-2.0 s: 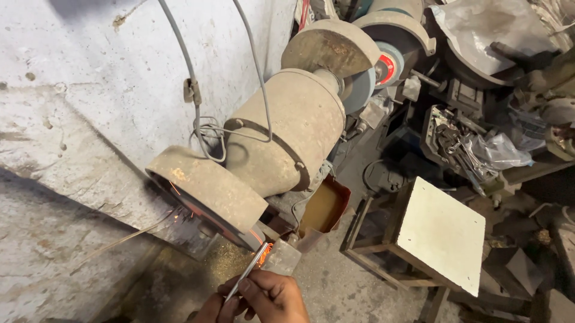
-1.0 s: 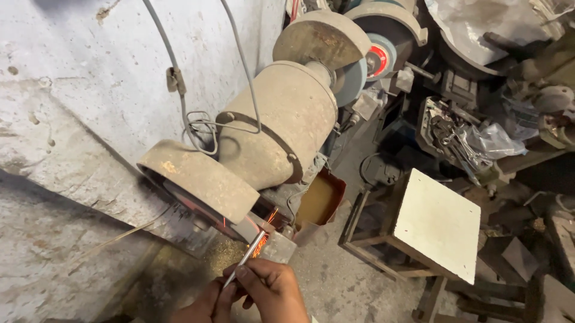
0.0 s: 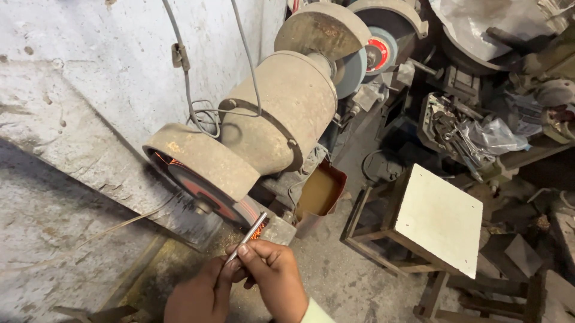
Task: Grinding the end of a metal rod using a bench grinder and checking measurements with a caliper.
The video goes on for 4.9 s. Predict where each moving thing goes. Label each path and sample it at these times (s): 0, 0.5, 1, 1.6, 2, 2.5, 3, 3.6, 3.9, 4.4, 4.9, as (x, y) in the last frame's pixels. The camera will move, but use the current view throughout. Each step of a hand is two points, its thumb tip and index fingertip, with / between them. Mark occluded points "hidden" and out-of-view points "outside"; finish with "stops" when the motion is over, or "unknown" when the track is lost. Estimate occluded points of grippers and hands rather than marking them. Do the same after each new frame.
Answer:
shiny metal rod: (245, 240) (245, 274) (240, 263) (245, 237) (246, 238) (246, 236) (245, 240) (247, 238) (245, 242) (248, 237) (245, 242)
left hand: (232, 268)/(228, 262) (240, 286)/(234, 277) (237, 277)/(232, 274) (233, 260)/(233, 247) (235, 264)/(232, 248) (234, 267)/(231, 252) (234, 268)/(232, 256) (236, 266)/(230, 272) (234, 270)/(231, 264) (237, 261)/(235, 256) (234, 269)/(234, 265)
right hand: (243, 249)/(230, 255) (255, 272)/(235, 267) (248, 261)/(232, 261) (245, 246)/(231, 248) (244, 248)/(231, 251) (243, 252)/(231, 257) (245, 252)/(232, 257) (246, 251)/(232, 256) (244, 253)/(232, 256) (247, 245)/(234, 249) (243, 251)/(233, 256)

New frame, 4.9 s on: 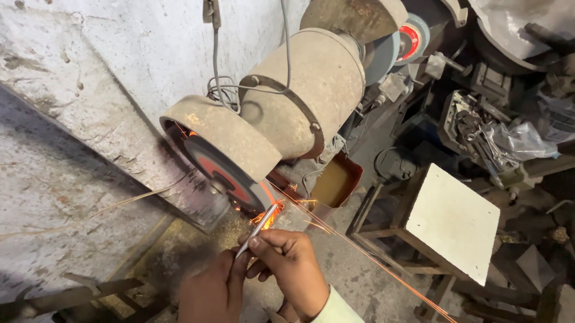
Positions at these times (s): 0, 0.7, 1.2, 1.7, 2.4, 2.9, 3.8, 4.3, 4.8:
left hand: (242, 259)/(242, 254) (246, 251)/(243, 240) (245, 258)/(241, 250) (248, 254)/(243, 243) (244, 259)/(241, 248) (247, 255)/(244, 242) (247, 258)/(241, 251) stops

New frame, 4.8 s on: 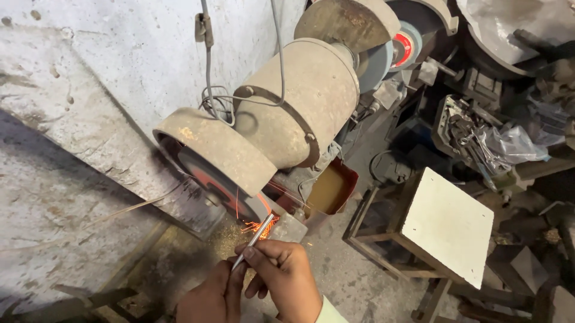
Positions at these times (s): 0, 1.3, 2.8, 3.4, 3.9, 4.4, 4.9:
shiny metal rod: (252, 241) (252, 240) (255, 239) (254, 241) (252, 243) (256, 238) (250, 261)
right hand: (248, 251)/(236, 253) (249, 251)/(238, 255) (251, 249)/(240, 254) (249, 249)/(239, 256) (247, 252)/(238, 260) (253, 245)/(242, 251) (260, 262)/(241, 253)

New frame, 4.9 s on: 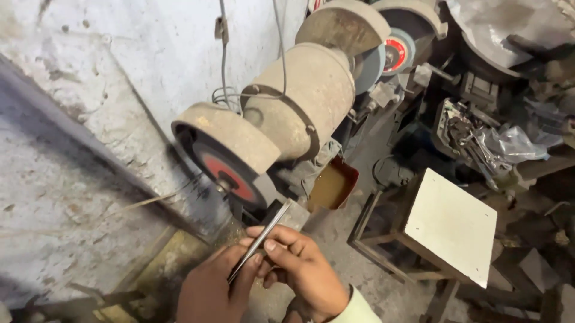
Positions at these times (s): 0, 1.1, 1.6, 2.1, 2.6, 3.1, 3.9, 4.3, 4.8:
shiny metal rod: (258, 242) (343, 180) (348, 190) (354, 203) (284, 261) (276, 256) (257, 226) (262, 223) (262, 225)
left hand: (255, 256)/(252, 249) (227, 291)/(225, 278) unknown
right hand: (267, 242)/(250, 235) (351, 187)/(355, 186) (333, 200)/(341, 192) (372, 218)/(362, 216) (277, 293)/(272, 284) (269, 271)/(266, 264) (253, 237)/(244, 239) (261, 233)/(250, 242) (259, 233)/(250, 244)

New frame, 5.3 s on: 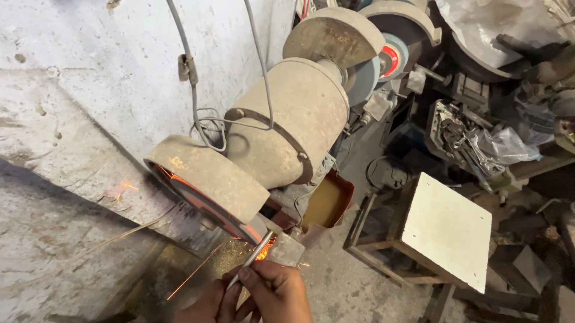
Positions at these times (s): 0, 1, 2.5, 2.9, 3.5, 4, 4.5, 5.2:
shiny metal rod: (249, 260) (248, 264) (241, 271) (239, 281) (250, 256) stops
left hand: (230, 285)/(234, 275) (236, 290)/(231, 275) (236, 292)/(233, 283) (239, 299)/(233, 284) (236, 283)/(238, 286) (239, 280)/(237, 288) (241, 282)/(233, 288) (241, 281)/(240, 286)
right hand: (243, 274)/(231, 278) (242, 278)/(231, 285) (243, 277)/(229, 283) (246, 285)/(233, 287) (250, 269)/(236, 268) stops

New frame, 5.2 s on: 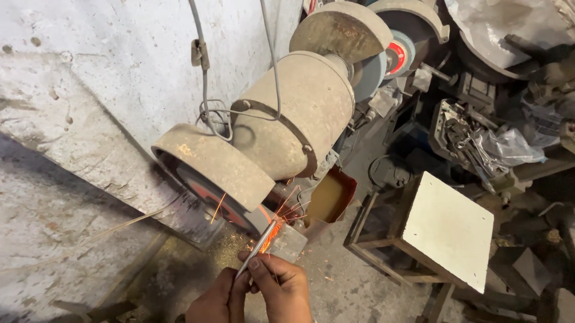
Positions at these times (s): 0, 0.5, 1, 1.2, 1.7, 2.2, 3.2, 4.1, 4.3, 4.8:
shiny metal rod: (255, 249) (254, 252) (255, 253) (255, 253) (257, 250) (256, 250) (260, 249) (253, 254) (253, 262) (255, 253)
left hand: (245, 274)/(244, 279) (247, 277)/(242, 278) (247, 278)/(242, 286) (247, 278)/(241, 282) (246, 277)/(240, 284) (246, 276)/(242, 279) (249, 275)/(243, 275) (247, 277)/(241, 283) (240, 292)/(243, 284) (236, 282)/(240, 297)
right hand: (252, 263)/(242, 257) (252, 264)/(242, 258) (251, 267)/(242, 262) (252, 265)/(242, 261) (253, 263)/(244, 258) (252, 263)/(244, 258) (255, 262)/(248, 256) (250, 267)/(241, 261) (252, 274)/(241, 274) (250, 265)/(241, 273)

